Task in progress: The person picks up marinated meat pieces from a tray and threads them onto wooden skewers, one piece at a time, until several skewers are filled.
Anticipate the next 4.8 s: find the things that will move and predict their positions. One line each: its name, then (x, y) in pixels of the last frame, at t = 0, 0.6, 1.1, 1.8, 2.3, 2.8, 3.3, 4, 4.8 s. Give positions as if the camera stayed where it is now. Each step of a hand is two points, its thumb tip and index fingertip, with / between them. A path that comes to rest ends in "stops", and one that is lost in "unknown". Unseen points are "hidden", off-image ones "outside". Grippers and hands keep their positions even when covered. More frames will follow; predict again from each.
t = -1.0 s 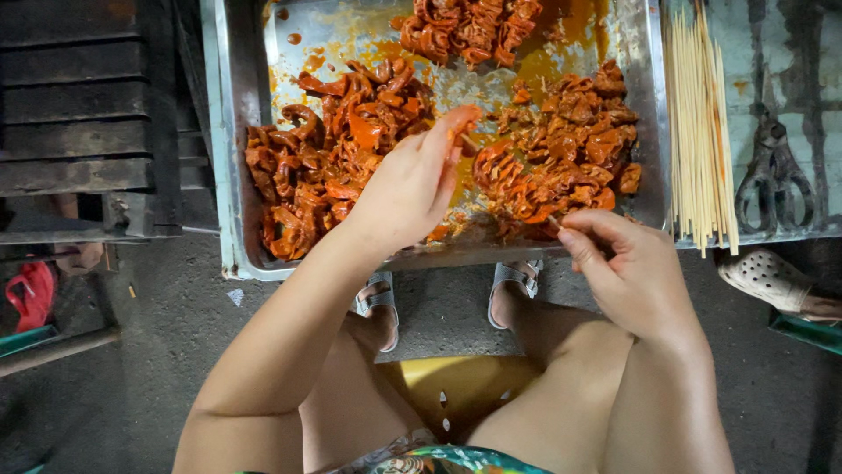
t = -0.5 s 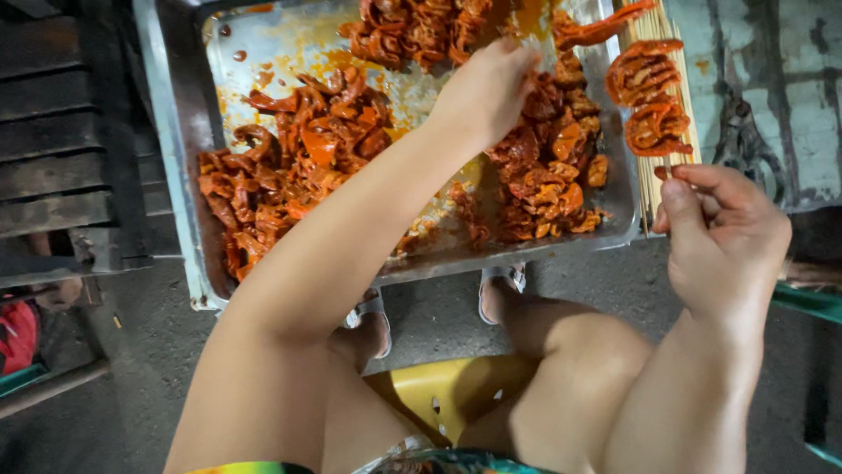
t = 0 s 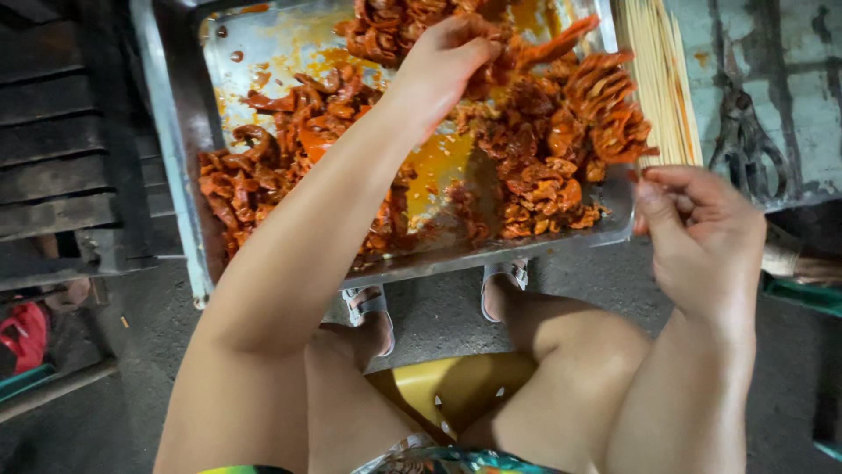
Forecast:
wooden skewer with marinated meat: (603, 92) (526, 130) (527, 137) (625, 83) (611, 91) (598, 93) (563, 115) (536, 130) (655, 78)
small marinated meat piece: (489, 55) (441, 53) (444, 57) hidden hidden hidden hidden hidden hidden
marinated meat piece: hidden hidden hidden hidden hidden (495, 55) (463, 50) (462, 48) (485, 98)
left hand: (499, 41)/(507, 34) (427, 48)/(429, 27) (443, 67)/(438, 48) (507, 75)/(512, 61) (502, 69)/(500, 59) (500, 71)/(497, 70) (439, 63)/(447, 32) (448, 60)/(465, 24) (496, 110)/(505, 94)
right hand: (640, 188)/(643, 177) (595, 215)/(593, 200) (583, 215)/(578, 202) (662, 189)/(667, 183) (647, 189)/(650, 182) (640, 192)/(642, 183) (623, 206)/(624, 194) (607, 219)/(603, 206) (676, 187)/(677, 184)

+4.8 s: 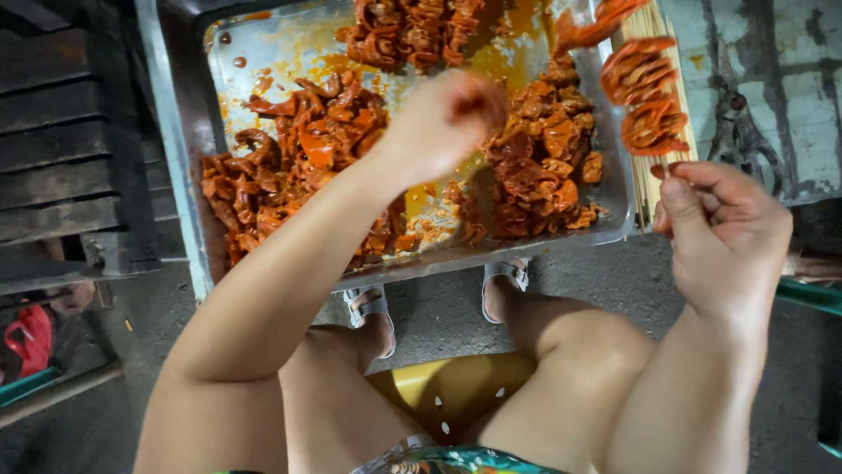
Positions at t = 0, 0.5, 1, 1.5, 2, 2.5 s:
wooden skewer with marinated meat: (638, 76) (629, 73) (560, 118) (609, 79) (593, 93) (530, 133)
marinated meat piece: hidden (534, 61) (472, 33) (503, 94) (488, 59) (445, 42)
left hand: (485, 114)/(493, 98) (528, 75)/(513, 77) (459, 27)/(464, 15) (502, 108)/(506, 97) (496, 67)/(495, 50) (428, 34)/(429, 14)
right hand: (665, 183)/(665, 179) (664, 178)/(666, 175) (626, 205)/(626, 192) (649, 184)/(654, 174) (639, 192)/(640, 180) (603, 213)/(602, 198)

